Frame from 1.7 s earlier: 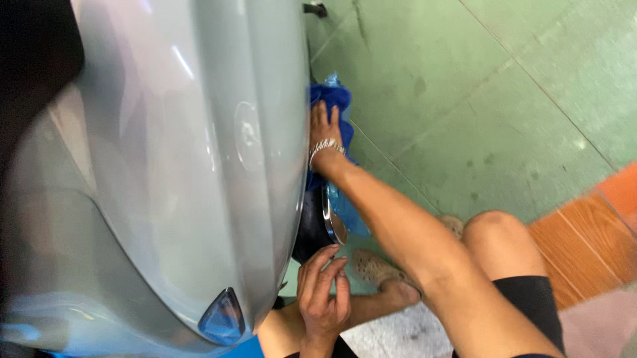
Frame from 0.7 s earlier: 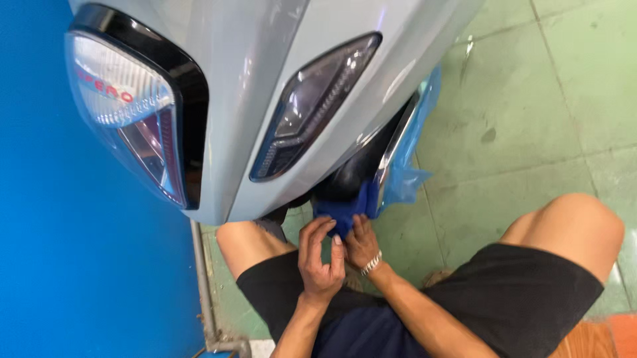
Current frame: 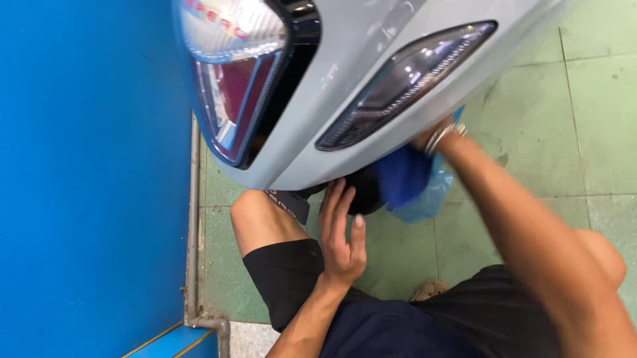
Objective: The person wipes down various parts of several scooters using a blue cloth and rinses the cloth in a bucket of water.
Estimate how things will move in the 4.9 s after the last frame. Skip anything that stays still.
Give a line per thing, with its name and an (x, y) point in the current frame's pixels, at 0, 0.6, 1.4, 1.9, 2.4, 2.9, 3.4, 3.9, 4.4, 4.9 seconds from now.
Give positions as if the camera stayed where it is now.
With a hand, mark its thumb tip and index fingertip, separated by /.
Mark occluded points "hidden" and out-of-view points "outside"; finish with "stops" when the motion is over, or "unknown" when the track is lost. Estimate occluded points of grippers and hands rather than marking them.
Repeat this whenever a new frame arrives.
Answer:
blue cleaning cloth: (403, 174) (357, 187) (393, 161) (407, 151) (422, 141) (413, 172) (404, 185) (388, 245) (368, 258) (351, 240)
left hand: (357, 220)/(349, 194) (320, 235)/(320, 230) (368, 236)/(368, 231) (357, 227)/(357, 224) (360, 217)/(353, 195) (381, 213)/(374, 198) (352, 232)/(350, 225) (376, 263)/(383, 265) (352, 270)/(351, 269) (311, 260)/(304, 249)
right hand: (396, 134)/(395, 128) (353, 130)/(353, 119) (411, 154)/(422, 125) (443, 89)/(444, 71) (408, 166)/(417, 136) (370, 223)/(377, 203) (370, 242)/(373, 236) (364, 321)/(371, 313) (388, 250)/(371, 225) (401, 218)/(398, 204)

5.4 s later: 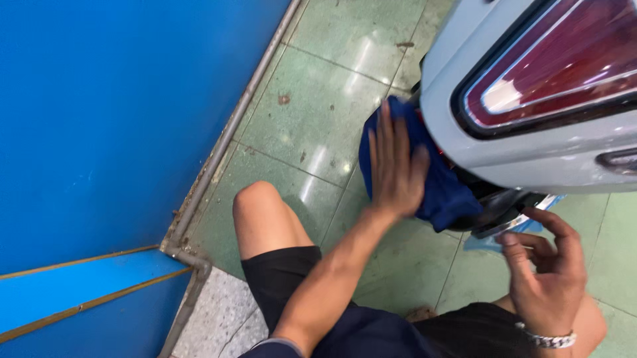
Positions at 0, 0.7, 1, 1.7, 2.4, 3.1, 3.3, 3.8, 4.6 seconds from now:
blue cleaning cloth: (423, 174) (382, 158) (413, 169) (398, 194) hidden hidden hidden hidden hidden
left hand: (421, 153)/(398, 117) (388, 123)/(386, 118) (451, 168)/(431, 132) (400, 225)/(401, 218) unknown
right hand: (506, 240)/(536, 214) (470, 245)/(479, 229) (467, 245)/(472, 233) (462, 251)/(463, 241) unknown

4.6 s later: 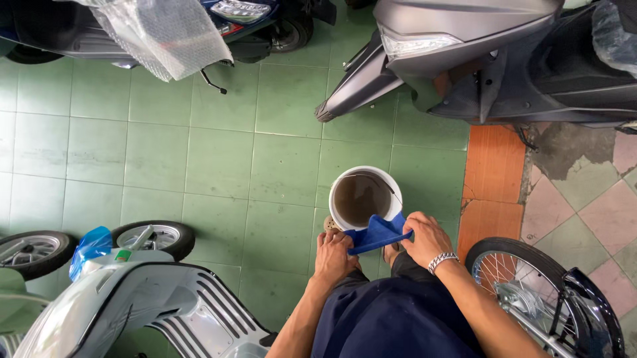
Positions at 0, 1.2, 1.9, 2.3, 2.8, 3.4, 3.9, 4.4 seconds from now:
blue cleaning cloth: (378, 235) (368, 193) (362, 195) (360, 196) (362, 194) (366, 195) (360, 193) (365, 197)
left hand: (354, 257)/(351, 245) (366, 206)/(366, 200) (356, 203)/(356, 203) (360, 197)/(355, 198) (350, 193)/(346, 190) (366, 190)/(362, 193) (364, 193)/(359, 193) (366, 195)/(365, 190)
right hand: (403, 238)/(406, 232) (395, 214)/(390, 211) (379, 222)/(376, 218) (371, 204)/(370, 200) (373, 189)/(379, 187) (373, 207)/(375, 196) (378, 199)/(378, 190) (359, 202)/(358, 197)

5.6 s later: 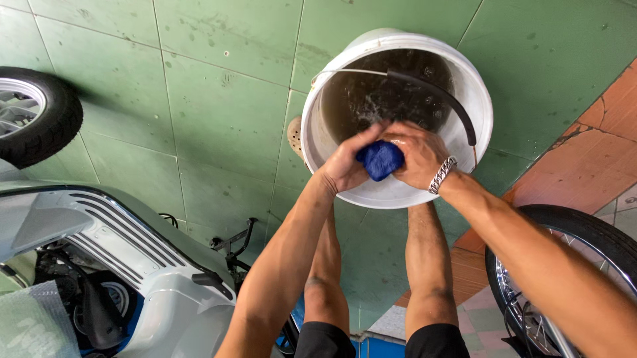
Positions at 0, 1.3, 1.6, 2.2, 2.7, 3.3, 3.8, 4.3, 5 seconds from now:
blue cleaning cloth: (379, 159) (366, 175) (378, 178) (369, 163) (288, 254) hidden hidden hidden hidden
left hand: (376, 128)/(396, 125) (378, 176)/(378, 165) (396, 199)/(395, 199) (367, 178)/(363, 166) (288, 308)/(287, 277) unknown
right hand: (388, 167)/(384, 145) (386, 158)/(375, 146) (384, 172)/(378, 158) (366, 181)/(369, 151) (289, 240)/(300, 209) unknown

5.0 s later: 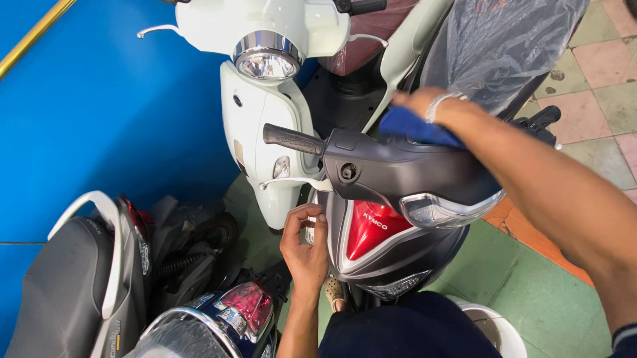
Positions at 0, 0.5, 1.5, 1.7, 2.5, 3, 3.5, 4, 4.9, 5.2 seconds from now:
blue cleaning cloth: (416, 127) (454, 155) (493, 158) (506, 152) (415, 217) (342, 185) (350, 222) (335, 195) (329, 262) (325, 258)
left hand: (322, 214)/(320, 210) (320, 201)/(318, 196) (464, 199)/(468, 193) (463, 210)/(468, 204) (377, 252)/(377, 246) (321, 218)/(316, 208) (346, 241)/(335, 217) (340, 186)/(328, 166) (311, 240)/(328, 241) (335, 257)/(334, 253)
right hand: (399, 101)/(410, 103) (394, 186)/(394, 135) (501, 127)/(490, 124) (532, 138)/(527, 124) (388, 224)/(401, 207) (324, 196)/(333, 199) (355, 246)/(356, 222) (349, 240)/(349, 222) (323, 246)/(323, 229) (318, 251)/(320, 234)

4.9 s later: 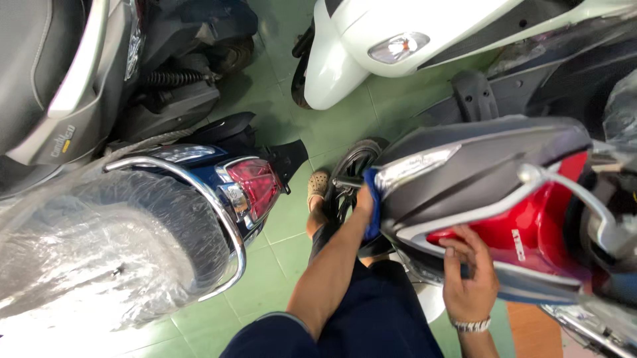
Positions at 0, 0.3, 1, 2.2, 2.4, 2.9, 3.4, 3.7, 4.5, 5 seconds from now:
blue cleaning cloth: (371, 202) (385, 211) (527, 278) (456, 284) (471, 285) (519, 305) (472, 223) (473, 211) (473, 240) (544, 335)
left hand: (369, 169)/(380, 176) (405, 224)/(395, 208) (524, 318)/(571, 316) (438, 303)/(455, 299) (450, 300)/(470, 296) outside (585, 357)/(596, 354) (583, 338)/(589, 336) (621, 357)/(622, 351) outside
right hand: (451, 250)/(463, 229) (438, 250)/(452, 229) (488, 340)/(507, 330) (425, 341)/(427, 329) (434, 333)/(433, 315) (503, 323)/(514, 305) (478, 213)/(483, 202) (471, 213)/(473, 195) (469, 243)/(473, 229) (539, 338)/(539, 310)

